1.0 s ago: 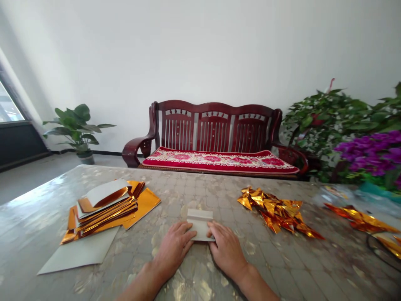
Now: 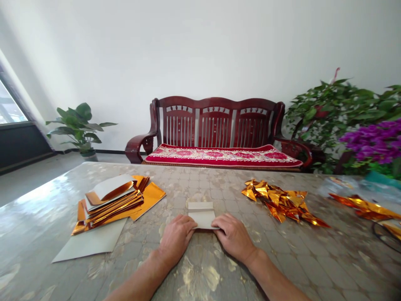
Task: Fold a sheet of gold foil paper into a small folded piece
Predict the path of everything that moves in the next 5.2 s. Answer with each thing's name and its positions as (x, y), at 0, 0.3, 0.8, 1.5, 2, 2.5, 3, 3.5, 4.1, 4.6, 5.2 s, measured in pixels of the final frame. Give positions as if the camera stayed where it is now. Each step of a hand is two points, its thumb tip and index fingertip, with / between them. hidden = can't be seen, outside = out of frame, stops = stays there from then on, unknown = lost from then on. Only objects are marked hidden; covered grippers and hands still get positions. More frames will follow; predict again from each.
left hand: (194, 227)/(198, 229) (197, 224)/(197, 230) (194, 221)/(189, 227) (191, 227)/(188, 228) (192, 223)/(188, 231) (191, 221)/(188, 226) (191, 223)/(187, 225) (188, 223)/(191, 215) (196, 238)/(205, 225) (204, 245)/(204, 225) (191, 236)/(192, 239)
right hand: (217, 226)/(212, 228) (214, 222)/(213, 229) (214, 218)/(216, 224) (212, 221)/(215, 225) (214, 222)/(216, 226) (214, 220)/(217, 225) (211, 221)/(217, 223) (211, 219)/(217, 223) (215, 217)/(216, 221) (211, 233)/(206, 231) (217, 227)/(215, 227)

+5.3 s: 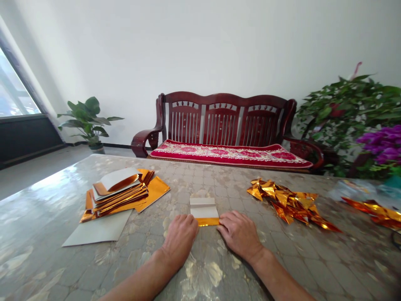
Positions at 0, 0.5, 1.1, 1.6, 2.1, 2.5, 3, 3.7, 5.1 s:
gold foil paper sheet with white back: (204, 212) (201, 209) (208, 212) (204, 203) (205, 210) stops
left hand: (196, 227)/(195, 230) (200, 226)/(201, 226) (203, 222)/(210, 208) (201, 213)/(206, 214) (201, 217)/(203, 221) (201, 216)/(200, 220) (196, 212)/(194, 220) (196, 214)/(193, 218) (202, 220)/(202, 221)
right hand: (220, 224)/(220, 226) (221, 215)/(221, 215) (221, 211)/(219, 215) (221, 212)/(216, 208) (220, 218)/(213, 219) (216, 217)/(213, 219) (215, 211)/(215, 217) (216, 213)/(217, 217) (214, 215)/(213, 215)

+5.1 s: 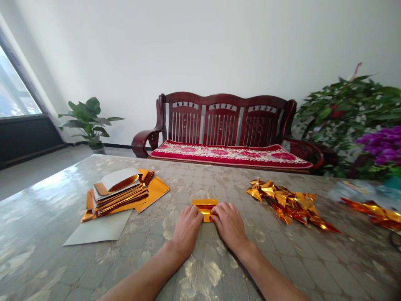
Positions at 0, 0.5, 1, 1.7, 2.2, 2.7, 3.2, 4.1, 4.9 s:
gold foil paper sheet with white back: (206, 211) (205, 211) (209, 211) (208, 215) (210, 219) (210, 224) (209, 227) (206, 210) (204, 212)
left hand: (201, 220)/(202, 221) (198, 234)/(203, 227) (208, 237)/(211, 223) (203, 220)/(196, 213) (205, 225)/(198, 220) (205, 225)/(203, 224) (201, 212)/(200, 217) (200, 218)/(201, 218) (195, 214)/(197, 214)
right hand: (213, 215)/(213, 215) (221, 220)/(215, 220) (209, 220)/(199, 219) (212, 224)/(209, 227) (212, 222)/(208, 224) (216, 221)/(209, 201) (219, 212)/(216, 207) (217, 217)/(215, 219) (214, 215)/(213, 217)

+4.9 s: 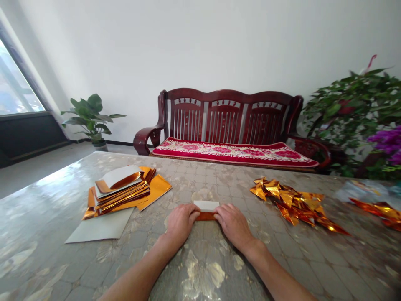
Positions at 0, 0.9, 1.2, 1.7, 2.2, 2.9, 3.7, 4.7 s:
left hand: (197, 212)/(199, 213) (197, 212)/(199, 209) (196, 211)/(198, 208) (203, 222)/(205, 220) (200, 229)/(206, 221) (197, 220)/(203, 215) (204, 231)/(213, 217) (203, 221)/(206, 219)
right hand: (217, 214)/(216, 216) (216, 215)/(215, 213) (217, 214)/(215, 212) (218, 214)/(217, 209) (221, 215)/(219, 202) (224, 222)/(216, 221) (211, 225)/(200, 219) (223, 218)/(213, 208)

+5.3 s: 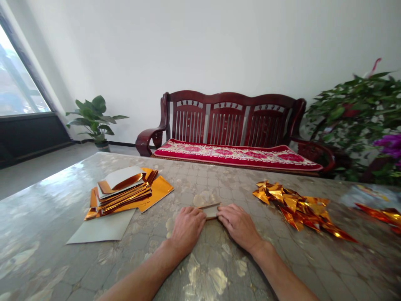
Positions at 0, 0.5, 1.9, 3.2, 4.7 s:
gold foil paper sheet with white back: (211, 212) (210, 216) (211, 222) (215, 222) (217, 221)
left hand: (205, 220)/(205, 221) (199, 221)/(201, 222) (198, 223)/(204, 222) (205, 230)/(208, 232) (199, 229)/(205, 226)
right hand: (220, 217)/(216, 217) (225, 221)/(221, 219) (225, 220)/(222, 209) (221, 217)/(220, 211) (234, 222)/(220, 219)

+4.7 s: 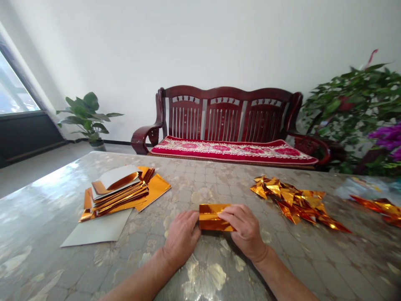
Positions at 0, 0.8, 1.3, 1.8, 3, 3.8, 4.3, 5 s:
gold foil paper sheet with white back: (215, 217) (209, 215) (206, 209) (206, 210) (206, 211) (211, 215) stops
left hand: (197, 226)/(203, 222) (202, 220)/(205, 218) (200, 219)/(200, 212) (200, 222)/(202, 213) (196, 217)/(199, 217) (194, 205)/(195, 210) (202, 219)/(202, 206) (203, 219)/(206, 222)
right hand: (232, 218)/(218, 216) (225, 218)/(218, 208) (227, 215)/(224, 204) (225, 216)/(224, 205) (225, 217)/(219, 208) (224, 209)/(221, 208) (222, 208)/(221, 208) (221, 214)/(219, 212)

